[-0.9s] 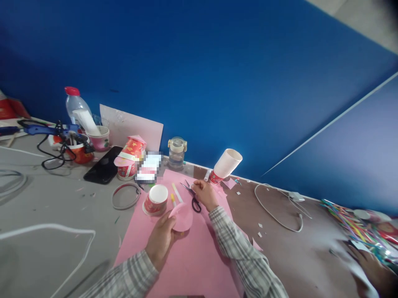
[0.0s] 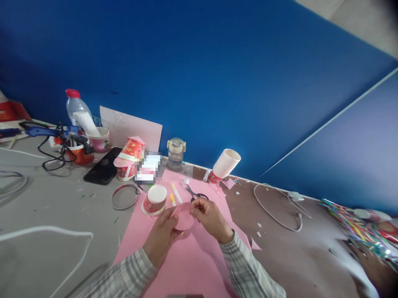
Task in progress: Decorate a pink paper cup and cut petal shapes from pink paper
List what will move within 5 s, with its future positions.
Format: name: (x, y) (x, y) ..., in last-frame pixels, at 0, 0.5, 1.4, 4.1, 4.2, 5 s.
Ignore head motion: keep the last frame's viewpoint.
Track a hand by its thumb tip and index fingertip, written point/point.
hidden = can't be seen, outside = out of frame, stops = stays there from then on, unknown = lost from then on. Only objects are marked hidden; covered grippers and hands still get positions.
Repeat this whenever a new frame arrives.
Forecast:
pink paper cone: (184, 216) (189, 187) (178, 188) (157, 196) stops
short red paper cup: (155, 199) (155, 199) (157, 202) (156, 210) stops
left hand: (182, 216)/(182, 206) (176, 226)/(173, 207) (169, 215)/(150, 184) (161, 213)/(165, 197) (161, 213)/(165, 202) (157, 216)/(164, 206)
right hand: (192, 210)/(191, 210) (201, 187)/(199, 187) (178, 188)/(181, 193) (159, 200)/(159, 181) (156, 200)/(155, 184) (154, 204)/(150, 191)

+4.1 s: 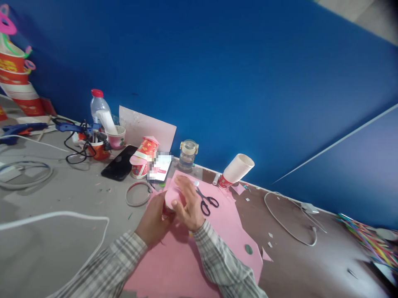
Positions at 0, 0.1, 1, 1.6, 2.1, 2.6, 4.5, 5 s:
white marker with green end: (191, 202) (191, 202) (191, 202) (191, 202) (189, 197) (208, 201) (216, 236) (265, 196)
translucent marker cap: (185, 188) (185, 188) (185, 188) (185, 188) (184, 188) (191, 182) (189, 251) (175, 244)
left hand: (173, 213)/(177, 198) (173, 213)/(177, 202) (169, 216)/(177, 207) unknown
right hand: (174, 200)/(175, 181) (170, 200)/(169, 184) (167, 204)/(165, 191) (202, 181)/(196, 176) (192, 206)/(190, 201) (214, 204)/(201, 198) (201, 236)/(191, 247) (258, 187)/(251, 194)

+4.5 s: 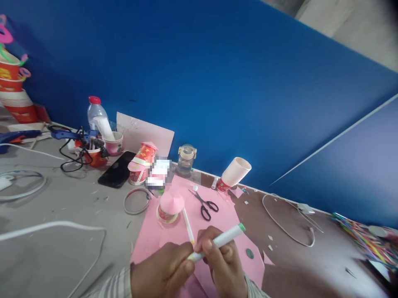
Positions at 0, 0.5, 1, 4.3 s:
white marker with green end: (219, 242) (266, 199) (221, 206) (204, 219)
translucent marker cap: (192, 258) (177, 253) (164, 248) (164, 248)
left hand: (194, 264)/(196, 278) (167, 234)/(177, 228) (174, 228)/(164, 185) (171, 213)/(176, 198)
right hand: (204, 242)/(195, 254) (257, 190)/(251, 197) (214, 198)/(211, 186) (195, 222)/(200, 202)

